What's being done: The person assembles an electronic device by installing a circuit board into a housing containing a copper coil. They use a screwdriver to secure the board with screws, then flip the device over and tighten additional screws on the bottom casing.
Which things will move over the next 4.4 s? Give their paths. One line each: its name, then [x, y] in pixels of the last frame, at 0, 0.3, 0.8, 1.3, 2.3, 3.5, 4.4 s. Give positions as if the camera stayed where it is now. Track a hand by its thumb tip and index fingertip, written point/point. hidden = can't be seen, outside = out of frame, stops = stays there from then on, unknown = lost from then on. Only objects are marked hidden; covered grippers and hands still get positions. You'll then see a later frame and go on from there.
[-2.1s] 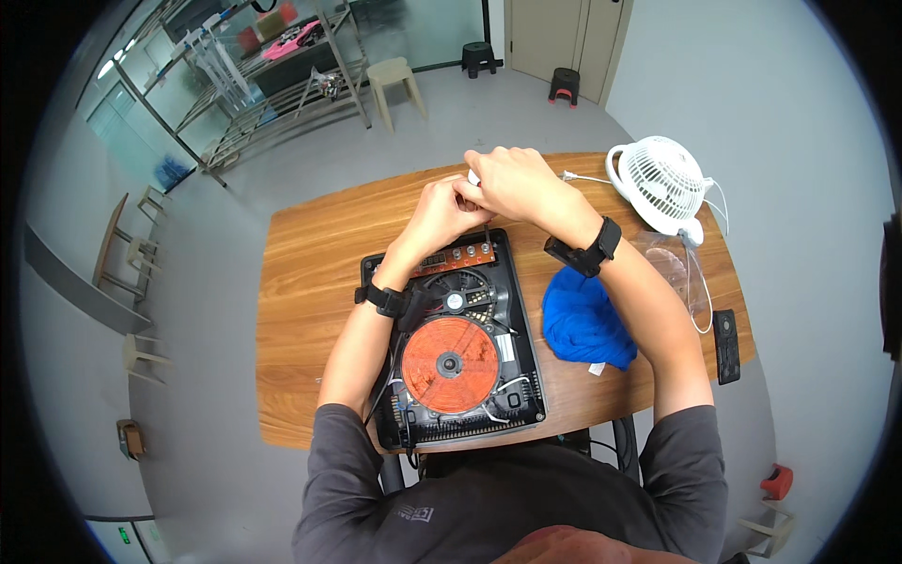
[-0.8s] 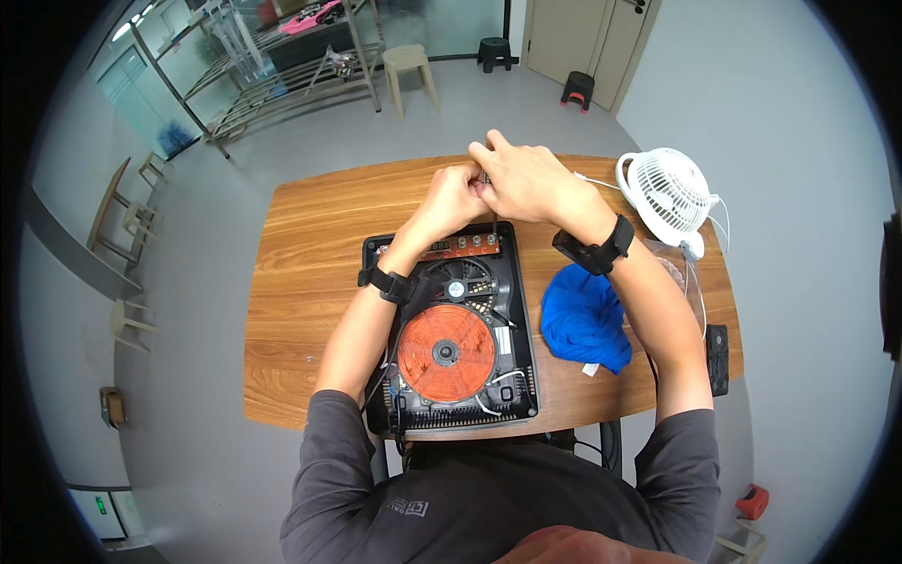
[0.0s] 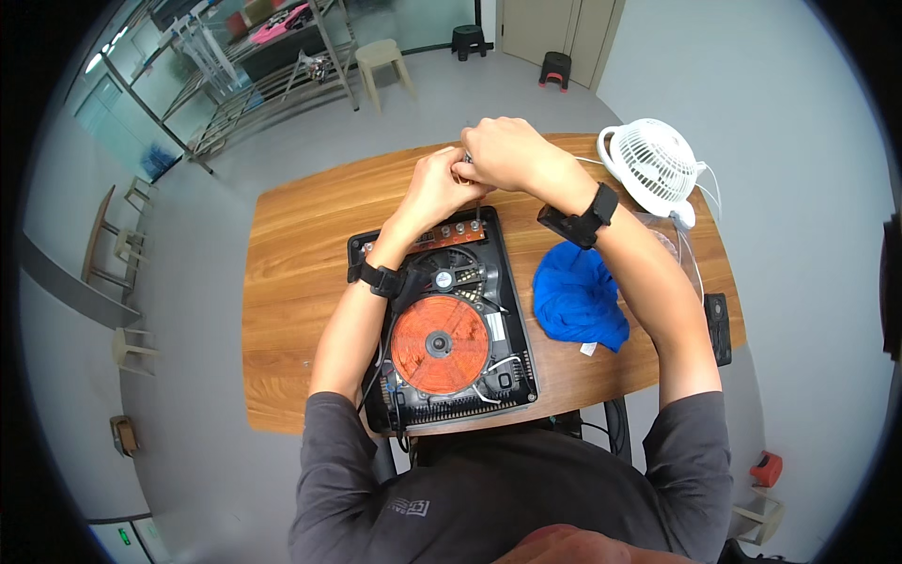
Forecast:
red, white and black screwdriver: [468, 164] [464, 168] [443, 173] [433, 174] [435, 174] [450, 168] [582, 260]
left hand: [489, 187]/[473, 174] [483, 187]/[465, 177] [478, 190]/[466, 177] [472, 188]/[457, 179] [468, 190]/[458, 179] [469, 194]/[460, 182] [380, 281]/[362, 283]
right hand: [467, 167]/[477, 148] [466, 169]/[468, 150] [461, 174]/[468, 166] [452, 173]/[452, 151] [441, 168]/[453, 155] [455, 185]/[465, 167] [570, 289]/[578, 271]

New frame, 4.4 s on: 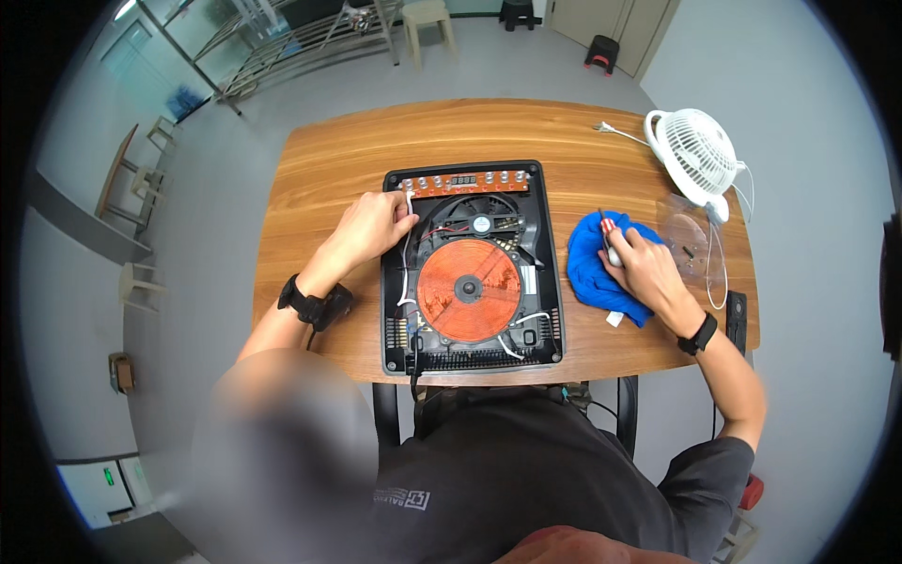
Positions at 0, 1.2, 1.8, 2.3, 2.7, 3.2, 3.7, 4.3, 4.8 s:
red, white and black screwdriver: [610, 237] [594, 251] [589, 252] [589, 275] stops
black cooker housing with copper coil: [471, 268] [471, 268] [470, 267] [471, 269] [468, 262] [461, 248] [461, 246] stops
left hand: [413, 219]/[394, 219] [393, 229]/[373, 240] [397, 230]/[377, 237] [393, 230]/[374, 241] [391, 225]/[374, 235] [384, 221]/[368, 231] [382, 215]/[369, 222] stops
right hand: [606, 254]/[617, 237] [571, 245]/[584, 240] [560, 222]/[572, 229] [548, 217]/[561, 227] [538, 206]/[553, 217] [522, 191]/[526, 190] [528, 198]/[528, 195] [514, 199]/[519, 197] [517, 186]/[529, 191]

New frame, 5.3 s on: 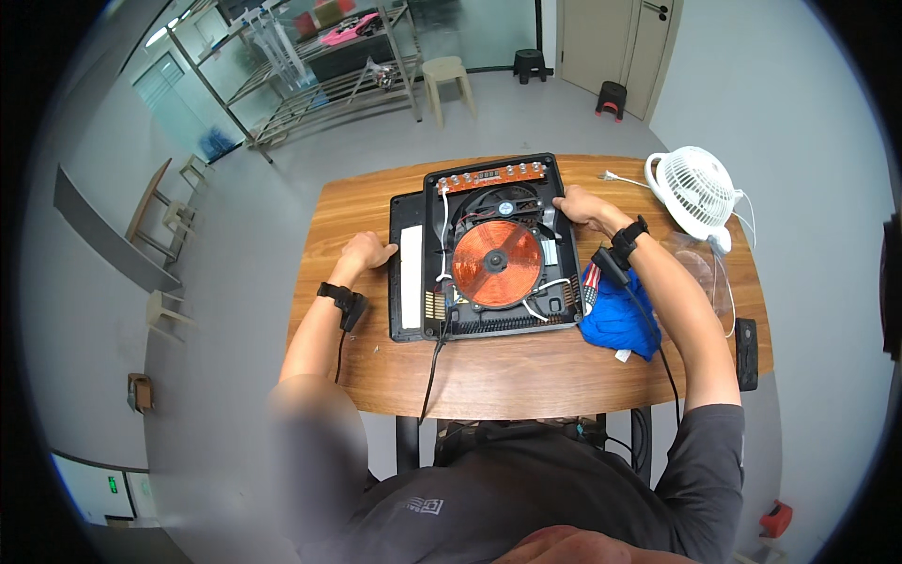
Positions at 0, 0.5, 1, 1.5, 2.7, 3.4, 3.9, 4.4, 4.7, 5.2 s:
black cooker housing with copper coil: [498, 245] [495, 246] [493, 248] [496, 248] [395, 225] [376, 252] [377, 260] [380, 263] [382, 262] [430, 248]
black power cord: [430, 384] [426, 384] [431, 382] [451, 387] [415, 388] [409, 390] [404, 393] [405, 394] [404, 393] [430, 378]
left hand: [397, 245]/[372, 251] [385, 258]/[377, 267] [392, 255]/[384, 263] [534, 211]/[507, 228] [359, 187]/[351, 212] [327, 241]/[306, 263] [330, 259]/[309, 285] [333, 268]/[317, 298] [333, 265]/[320, 296] [372, 255]/[356, 289]
right hand: [550, 201]/[557, 213] [548, 204]/[559, 214] [547, 203]/[557, 214] [537, 184]/[545, 206] [448, 214]/[463, 229] [414, 242]/[438, 270] [417, 239]/[433, 254] [415, 235]/[429, 245] [418, 234]/[435, 247] [469, 212]/[484, 224]

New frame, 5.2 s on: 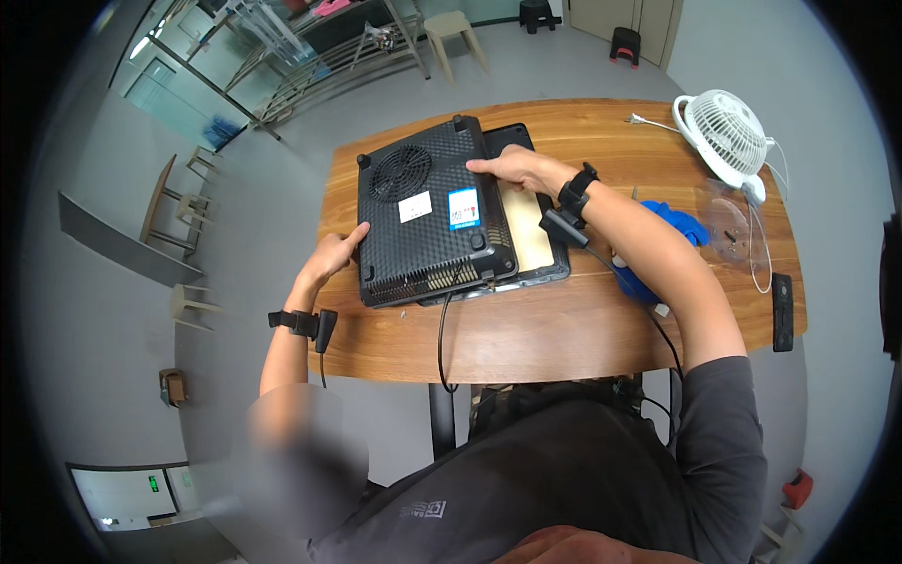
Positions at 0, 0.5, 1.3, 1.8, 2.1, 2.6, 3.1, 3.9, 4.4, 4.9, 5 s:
black cooker housing with copper coil: [430, 209] [449, 204] [448, 207] [447, 207] [447, 205] [447, 203] [450, 199] stops
black power cord: [440, 345] [442, 346] [442, 342] [442, 342] [442, 342] [442, 342] [439, 342] [501, 345] [512, 339] [510, 336] [514, 324]
left hand: [368, 223]/[358, 258] [391, 218]/[378, 248] [394, 217]/[375, 244] [394, 219]/[376, 229] [396, 221]/[377, 229] [397, 226]/[376, 237] [456, 302]/[428, 309] [520, 316]/[495, 321] [532, 314]/[504, 317] [535, 307]/[504, 311] [526, 298]/[497, 304]
right hand: [468, 166]/[488, 177] [494, 165]/[516, 183] [491, 171]/[514, 186] [489, 167]/[513, 184] [490, 164]/[514, 184] [492, 160]/[514, 182] [488, 154]/[516, 176] [491, 157]/[515, 168] [493, 159]/[517, 171] [491, 166]/[515, 169] [491, 171]/[517, 172]

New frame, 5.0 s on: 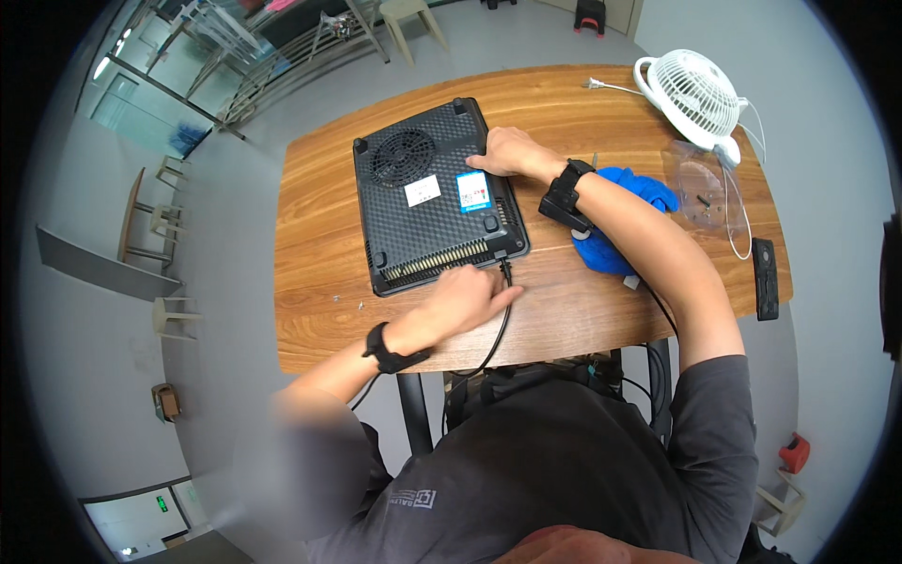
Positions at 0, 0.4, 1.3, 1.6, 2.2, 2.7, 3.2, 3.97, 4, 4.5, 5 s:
black cooker housing with copper coil: [433, 190] [429, 191] [419, 196] [415, 195] [416, 197] [418, 197] [426, 193] [428, 190] stops
left hand: [516, 290]/[487, 297] [379, 196]/[365, 177] [405, 205]/[385, 174] [396, 198]/[381, 174] [409, 199]/[387, 169] [401, 198]/[386, 170] stops
right hand: [468, 161]/[493, 159] [454, 151]/[476, 125] [448, 151]/[465, 118] [447, 150]/[464, 118] [442, 148]/[461, 116] [441, 148]/[458, 117] [436, 156]/[454, 118] [439, 148]/[454, 116] [439, 148]/[454, 116] [440, 133]/[451, 96] [449, 134]/[459, 99]

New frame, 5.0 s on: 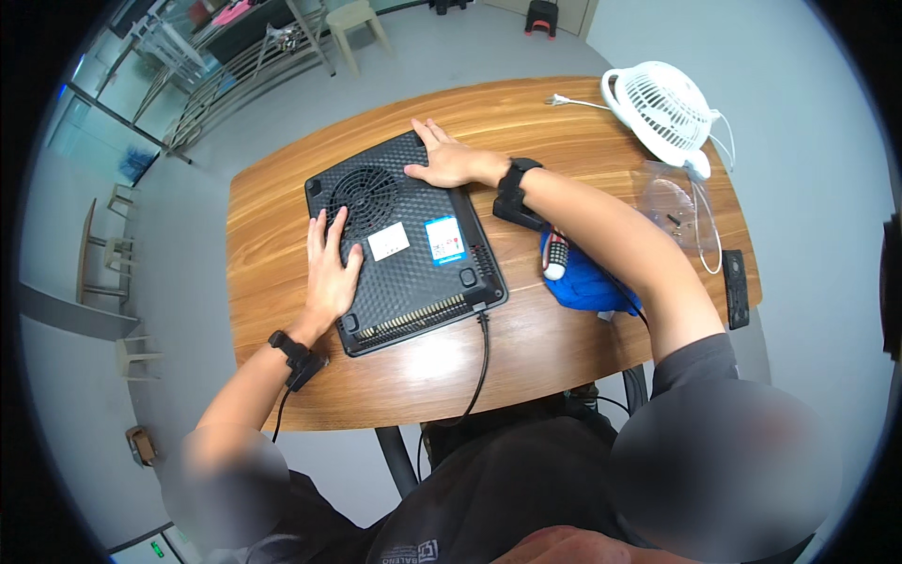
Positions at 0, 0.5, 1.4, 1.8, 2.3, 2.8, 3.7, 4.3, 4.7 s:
red, white and black screwdriver: [557, 254] [556, 246] [459, 185] [376, 206] [336, 220] [306, 253] [297, 256] [265, 282] [265, 290]
black cooker housing with copper coil: [399, 240] [380, 254] stops
small silver screw: hidden hidden [289, 338] [294, 346] [280, 356] hidden hidden [324, 308] [327, 312]
left hand: [357, 247]/[343, 210] [365, 243]/[348, 206] [285, 345]/[287, 335] [291, 347]/[289, 340] [280, 365]/[279, 354] [282, 354]/[276, 351] [274, 344]/[270, 343] [324, 316]/[319, 312] [330, 319]/[323, 313]
right hand: [408, 169]/[416, 126] [573, 236]/[551, 231] [492, 184]/[455, 169] [409, 208]/[372, 194] [365, 222]/[332, 211] [331, 255]/[301, 243] [318, 264]/[293, 248] [290, 295]/[248, 265] [286, 299]/[245, 274]

